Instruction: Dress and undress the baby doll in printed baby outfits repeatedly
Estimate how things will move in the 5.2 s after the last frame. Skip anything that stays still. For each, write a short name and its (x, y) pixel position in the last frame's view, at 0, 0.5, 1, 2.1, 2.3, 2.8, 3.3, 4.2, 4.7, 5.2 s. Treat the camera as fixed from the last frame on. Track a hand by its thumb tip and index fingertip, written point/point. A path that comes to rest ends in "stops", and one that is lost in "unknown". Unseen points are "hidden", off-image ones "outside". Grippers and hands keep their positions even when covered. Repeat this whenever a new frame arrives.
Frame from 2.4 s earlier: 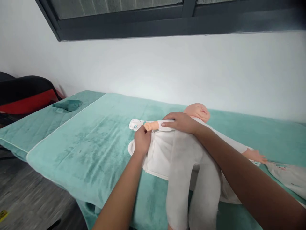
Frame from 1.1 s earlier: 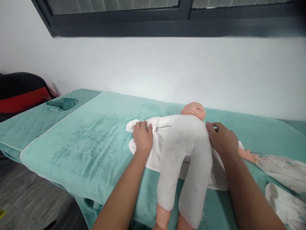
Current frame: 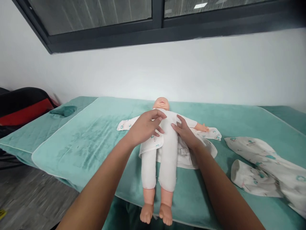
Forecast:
baby doll: (166, 135) (167, 134) (159, 135) (162, 142) (161, 134) (152, 142) (151, 124) stops
printed baby shirt: (155, 141) (182, 143) (180, 142) (181, 134) (176, 130) (155, 133) (151, 119) (152, 117) (156, 114) (156, 114)
printed baby pants: (269, 171) (269, 171) (269, 171) (269, 171) (269, 171) (269, 171) (269, 171) (269, 171) (260, 161) (185, 155)
left hand: (163, 118)/(168, 119) (181, 120)/(184, 117) (175, 117)/(180, 116) (185, 122)/(186, 116) (171, 111)/(173, 112) (139, 133)/(142, 133) (147, 119)/(149, 117) (141, 122)/(140, 117) (145, 123)/(146, 122) (141, 133)/(143, 138)
right hand: (171, 124)/(176, 116) (202, 120)/(202, 121) (200, 123)/(200, 127) (189, 121)/(186, 115) (184, 130)/(179, 119) (174, 130)/(177, 136) (172, 121)/(174, 117) (169, 131)/(168, 131) (255, 168)/(255, 161) (196, 157)/(189, 146)

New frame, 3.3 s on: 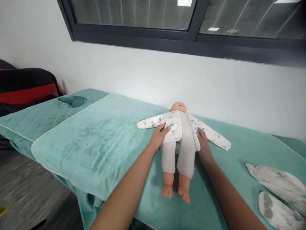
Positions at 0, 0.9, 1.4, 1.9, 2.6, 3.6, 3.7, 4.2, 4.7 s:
baby doll: (181, 134) (191, 139) stops
printed baby shirt: (178, 128) (185, 126) (192, 126) stops
printed baby pants: (282, 192) (282, 192) (293, 196) (233, 180) (186, 150) outside outside (192, 225) (199, 205)
left hand: (170, 127)/(170, 125) (163, 128)/(161, 123) (168, 131)/(167, 129) (169, 142)/(168, 148) (178, 122)/(173, 108) (225, 179)/(208, 153) (238, 215)/(219, 173) (249, 211)/(228, 191) (215, 168)/(202, 147)
right hand: (197, 134)/(195, 129) (202, 146)/(196, 145) (288, 203)/(284, 194) (249, 185)/(232, 168) (211, 155)/(206, 135) (218, 204)/(198, 195) (241, 177)/(213, 164) (236, 222)/(198, 163) (215, 160)/(197, 142)

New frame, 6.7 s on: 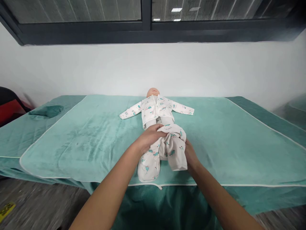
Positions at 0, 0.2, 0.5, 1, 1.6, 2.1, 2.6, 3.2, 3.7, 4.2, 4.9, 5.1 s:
printed baby pants: (164, 150) (168, 153) (165, 143) (161, 131) (158, 133) (157, 132) (155, 135) (156, 134) (158, 133) (157, 132) (167, 143) (170, 148)
left hand: (169, 135)/(171, 131) (174, 146)/(178, 138) (167, 124)/(168, 124) (160, 114)/(161, 113) (149, 115)/(153, 118) (150, 120)/(151, 120) (153, 120)/(149, 121) (148, 116)/(145, 121) (154, 126)/(156, 126) (149, 116)/(152, 120) (161, 129)/(161, 132) (161, 143)/(159, 147)
right hand: (173, 139)/(171, 135) (175, 141)/(173, 138) (174, 133)/(173, 127) (169, 118)/(168, 115) (151, 119)/(158, 120) (155, 117)/(156, 118) (151, 124)/(148, 121) (155, 123)/(152, 120) (156, 116)/(156, 114) (156, 124)/(151, 119) (159, 134)/(154, 132) (160, 138)/(160, 137)

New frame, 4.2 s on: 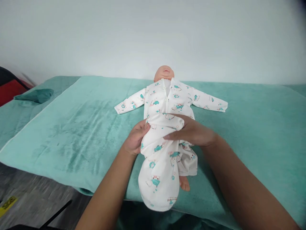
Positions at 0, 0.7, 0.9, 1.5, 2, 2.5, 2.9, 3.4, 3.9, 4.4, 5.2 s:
baby doll: (168, 110) (171, 121) (171, 121) (170, 121) (170, 121) (169, 120) (169, 121) (171, 121) stops
printed baby pants: (165, 155) (181, 179) (183, 185) (171, 175) (160, 164) (164, 164) (165, 166) (165, 162) (165, 164) stops
left hand: (152, 124)/(158, 127) (175, 162)/(172, 154) (172, 190)/(166, 179) (151, 169)/(155, 169) (144, 137)/(144, 137) (145, 161)/(137, 161) (171, 192)/(158, 189) (151, 155)/(144, 171) (156, 173)/(151, 157) (159, 160)/(155, 148) (155, 167)/(160, 163)
right hand: (165, 139)/(157, 125) (168, 160)/(160, 148) (169, 161)/(169, 156) (170, 150)/(174, 148) (163, 157)/(159, 148) (169, 148)/(165, 147) (170, 147)/(163, 146) (166, 162)/(163, 149) (161, 152)/(161, 149) (162, 150)/(156, 141) (162, 148)/(159, 146)

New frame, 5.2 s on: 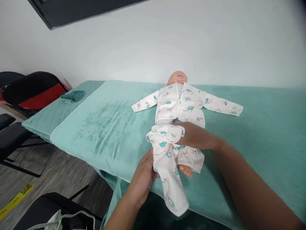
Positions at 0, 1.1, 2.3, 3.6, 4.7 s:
baby doll: (178, 118) (177, 111) stops
printed baby pants: (172, 157) (172, 148) (176, 149) (176, 150) (178, 153)
left hand: (162, 153)/(166, 152) (159, 143)/(154, 154) (169, 124)/(169, 114) (159, 133)/(160, 136) (160, 135)/(161, 134)
right hand: (169, 140)/(167, 139) (175, 126)/(179, 127) (186, 120)/(183, 117) (193, 141)/(192, 137) (184, 132)/(182, 137)

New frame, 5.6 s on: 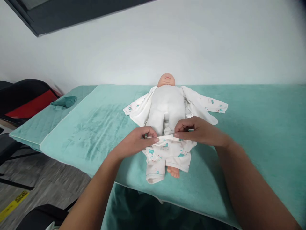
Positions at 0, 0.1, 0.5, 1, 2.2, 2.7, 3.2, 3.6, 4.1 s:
printed baby pants: (168, 153) (170, 152) (169, 143) (167, 137) (167, 137) stops
left hand: (159, 139)/(156, 142) (158, 141)/(155, 142) (153, 119)/(153, 121) (156, 105)/(155, 106) (150, 116)/(150, 112) (153, 109)/(151, 106) (149, 106)/(151, 102) (153, 104)/(152, 104) (151, 96)/(149, 97)
right hand: (174, 136)/(178, 138) (178, 135)/(183, 138) (182, 121)/(188, 122) (184, 105)/(182, 103) (183, 108)/(185, 106) (181, 105)/(187, 101) (182, 103)/(183, 100) (183, 99)/(182, 103) (181, 97)/(182, 99)

